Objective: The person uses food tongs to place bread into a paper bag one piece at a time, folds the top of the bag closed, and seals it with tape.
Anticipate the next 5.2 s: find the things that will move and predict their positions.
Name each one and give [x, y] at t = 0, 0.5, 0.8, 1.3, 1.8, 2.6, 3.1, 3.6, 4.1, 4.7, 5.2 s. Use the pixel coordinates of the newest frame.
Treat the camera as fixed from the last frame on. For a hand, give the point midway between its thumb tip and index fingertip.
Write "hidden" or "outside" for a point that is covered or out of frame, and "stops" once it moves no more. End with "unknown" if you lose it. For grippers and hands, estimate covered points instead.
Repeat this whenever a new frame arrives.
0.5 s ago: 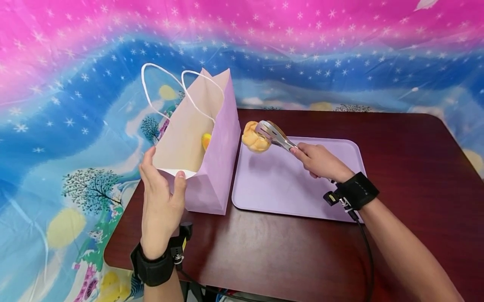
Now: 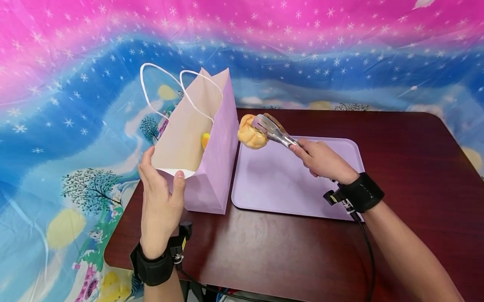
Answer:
metal food tongs: [279, 134] [277, 128] [277, 126] [275, 120] [269, 114] [258, 109] [243, 110] [226, 118] [220, 132] [217, 137] [225, 136]
round golden bun: [253, 132] [247, 124] [246, 121] [242, 115] [235, 110] [222, 103] [205, 104] [190, 117] [183, 134] [199, 157] [199, 157]
right hand: [294, 154] [293, 151] [294, 149] [294, 146] [291, 142] [282, 137] [269, 137] [255, 143] [248, 153] [247, 156] [254, 157]

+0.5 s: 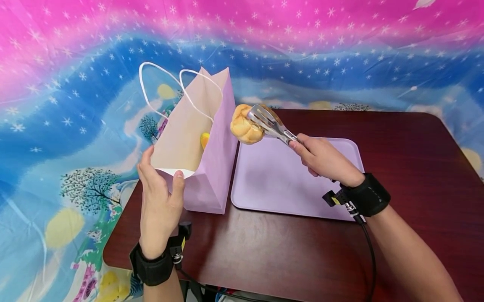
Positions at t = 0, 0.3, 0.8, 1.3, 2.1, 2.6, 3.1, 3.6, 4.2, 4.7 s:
metal food tongs: [277, 128] [277, 125] [275, 120] [270, 114] [258, 109] [243, 110] [226, 118] [220, 132] [217, 137] [225, 136]
round golden bun: [247, 124] [246, 121] [242, 114] [235, 109] [222, 103] [205, 104] [189, 117] [182, 134] [198, 157] [198, 157]
right hand: [293, 151] [294, 149] [294, 146] [292, 142] [282, 137] [269, 137] [255, 143] [248, 153] [247, 156] [254, 158]

